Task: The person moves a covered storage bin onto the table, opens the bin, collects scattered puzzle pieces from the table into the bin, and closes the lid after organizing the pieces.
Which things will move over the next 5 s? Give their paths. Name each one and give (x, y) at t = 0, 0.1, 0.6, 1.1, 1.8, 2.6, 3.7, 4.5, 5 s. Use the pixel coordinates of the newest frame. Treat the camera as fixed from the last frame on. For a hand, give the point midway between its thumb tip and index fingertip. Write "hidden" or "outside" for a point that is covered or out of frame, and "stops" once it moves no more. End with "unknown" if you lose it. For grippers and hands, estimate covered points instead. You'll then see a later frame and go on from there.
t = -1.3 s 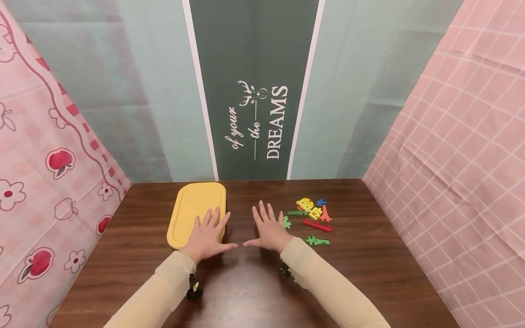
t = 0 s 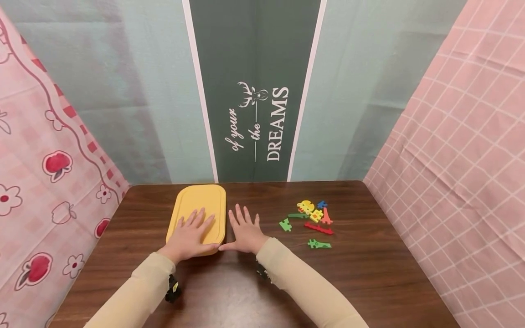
left hand: (220, 232) (217, 232) (205, 228) (201, 229) (201, 229) (197, 239) (198, 240) (194, 238) unknown

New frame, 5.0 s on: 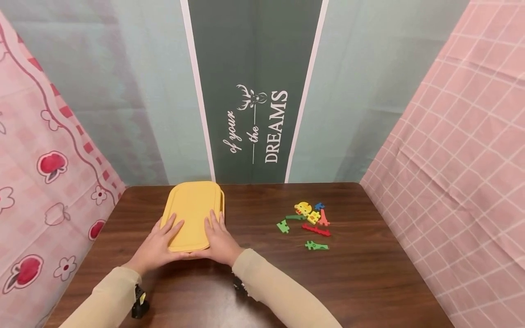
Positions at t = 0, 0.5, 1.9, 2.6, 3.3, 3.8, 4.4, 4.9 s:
yellow bin lid: (191, 215) (186, 216) (169, 218) (156, 221) (145, 224) (140, 232) (139, 241) (136, 242)
right hand: (201, 239) (195, 239) (176, 241) (163, 245) (153, 250) (147, 255) (143, 259) (141, 264)

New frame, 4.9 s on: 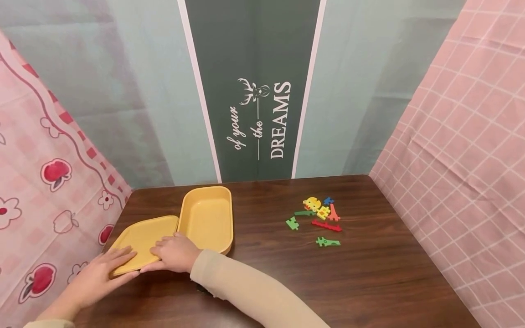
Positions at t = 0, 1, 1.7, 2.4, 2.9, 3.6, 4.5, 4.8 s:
yellow bin lid: (143, 244) (146, 240) (152, 235) stops
left hand: (139, 267) (152, 268) (158, 263) (160, 259) (158, 258) (159, 252) (196, 227) (201, 230)
right hand: (149, 266) (198, 232) (214, 239) stops

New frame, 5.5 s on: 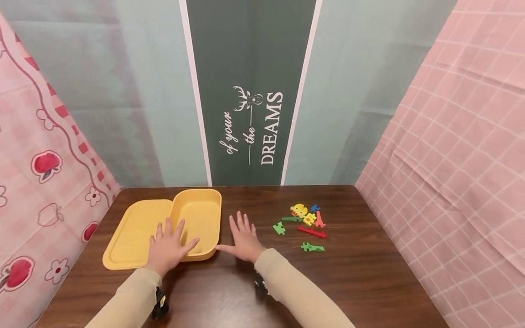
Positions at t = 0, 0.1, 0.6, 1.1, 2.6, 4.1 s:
right hand: (228, 233) (236, 232) (273, 227) (281, 229) (284, 232) (288, 223)

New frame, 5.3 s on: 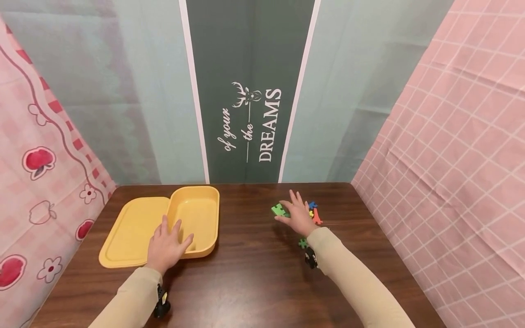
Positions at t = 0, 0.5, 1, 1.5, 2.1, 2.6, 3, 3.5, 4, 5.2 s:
small light green puzzle piece: hidden hidden (269, 209) (265, 209) (261, 209) (255, 208) (250, 209) (240, 208) (229, 208) (208, 209)

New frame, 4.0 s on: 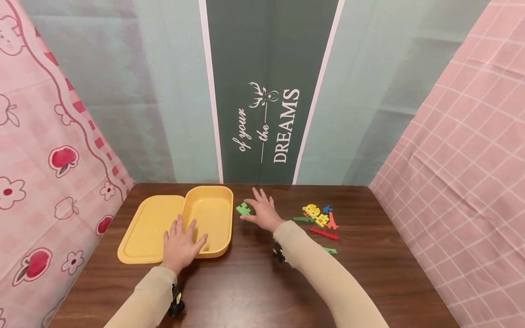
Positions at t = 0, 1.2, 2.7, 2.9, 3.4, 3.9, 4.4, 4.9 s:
small light green puzzle piece: (243, 210) (222, 210) (205, 200) (203, 199) (201, 197) (200, 199) stops
right hand: (247, 211) (225, 211) (208, 201) (205, 200) (203, 200) stops

